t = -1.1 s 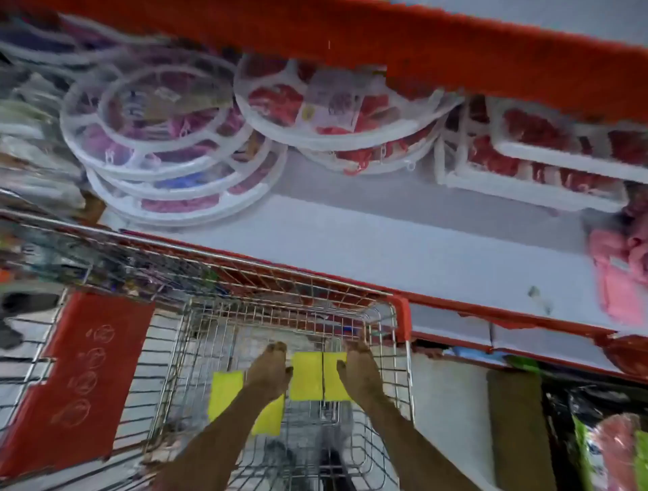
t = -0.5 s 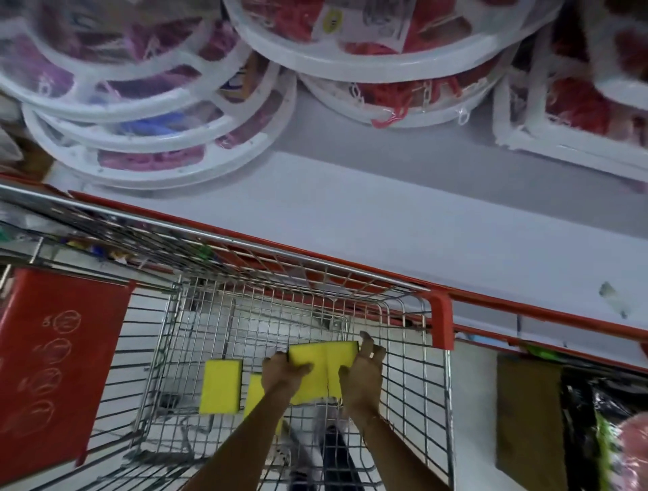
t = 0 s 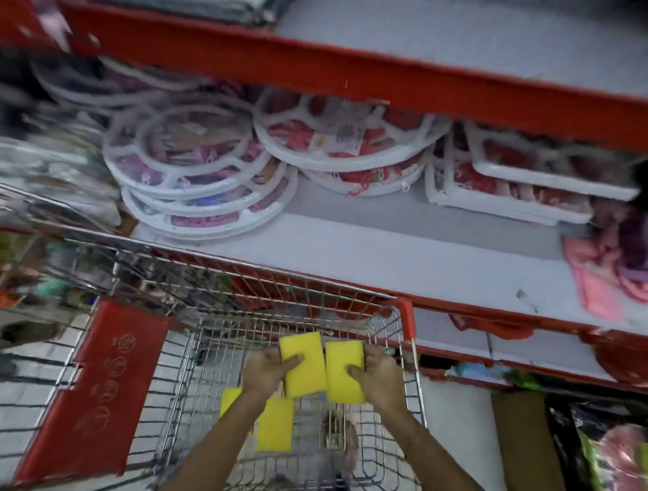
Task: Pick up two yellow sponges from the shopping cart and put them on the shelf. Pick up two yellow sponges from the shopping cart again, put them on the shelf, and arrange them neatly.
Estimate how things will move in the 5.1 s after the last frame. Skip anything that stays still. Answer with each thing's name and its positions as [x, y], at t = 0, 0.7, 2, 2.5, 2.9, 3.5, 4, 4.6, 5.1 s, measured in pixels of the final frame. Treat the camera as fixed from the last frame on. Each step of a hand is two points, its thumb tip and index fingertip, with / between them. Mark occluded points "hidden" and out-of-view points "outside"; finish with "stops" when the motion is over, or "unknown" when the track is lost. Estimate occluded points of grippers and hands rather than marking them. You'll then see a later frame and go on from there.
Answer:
yellow sponge: [303, 363] [339, 251] [373, 23] [370, 30] stops
yellow sponge: [345, 372] [429, 266] [453, 41] [456, 47] stops
yellow sponge: [232, 403] [232, 403] [232, 403] [232, 403] [232, 403] [237, 409] [248, 409] [291, 361] [388, 220]
yellow sponge: [275, 424] [275, 424] [275, 424] [275, 424] [275, 424] [275, 424] [276, 424] [332, 386] [471, 247]
left hand: [297, 363]/[284, 362] [333, 228]/[319, 236] outside [339, 48]/[336, 68] [272, 279]/[273, 292] [243, 410]/[221, 420] [253, 411]/[230, 413] [291, 367]/[279, 363] [377, 217]/[360, 217]
right hand: [346, 371]/[356, 352] [441, 255]/[447, 230] [461, 19]/[475, 37] [433, 90]/[433, 79] [331, 306]/[329, 302] [295, 420]/[295, 423] [280, 422]/[295, 419] [340, 381]/[348, 375] [480, 229]/[468, 228]

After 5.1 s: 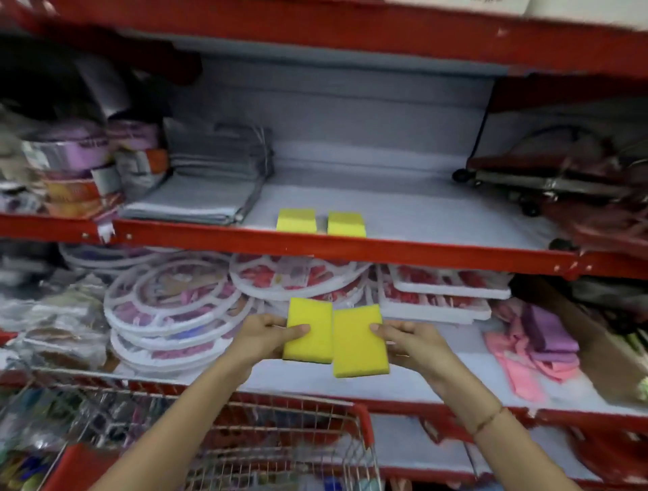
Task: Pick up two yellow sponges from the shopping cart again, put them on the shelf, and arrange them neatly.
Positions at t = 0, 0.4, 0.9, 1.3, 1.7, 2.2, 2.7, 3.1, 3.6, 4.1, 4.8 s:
yellow sponge: [297, 221] [297, 221] [297, 221] [297, 221] [301, 224] [320, 225] [323, 224] [327, 225] hidden hidden [319, 221]
yellow sponge: [346, 225] [346, 225] [346, 225] [346, 225] [343, 226] [348, 228] [349, 226] [352, 227] [360, 228] [360, 229] [364, 232]
yellow sponge: [309, 330] [375, 217] [411, 207] [404, 208] [404, 208] [404, 208] [404, 208] [404, 208] [397, 221] [398, 222] [406, 221]
yellow sponge: [359, 341] [428, 230] [445, 214] [448, 212] [448, 212] [448, 212] [448, 212] [448, 212] [448, 212] [448, 212] [441, 223]
left hand: [308, 330]/[299, 332] [361, 228]/[353, 229] [395, 213]/[376, 205] [348, 193]/[337, 189] [313, 225]/[304, 212] [330, 227]/[321, 212] [333, 227]/[321, 212] [335, 228]/[326, 215] [353, 228]/[342, 215] [355, 233]/[343, 220] [378, 227]/[366, 213]
right hand: [373, 331]/[371, 332] [434, 227]/[425, 236] [445, 212]/[452, 223] [408, 200]/[411, 195] [340, 229]/[343, 217] [351, 233]/[349, 222] [349, 232]/[350, 222] [354, 233]/[353, 223] [389, 227]/[390, 232] [390, 234]/[388, 229] [433, 224]/[429, 221]

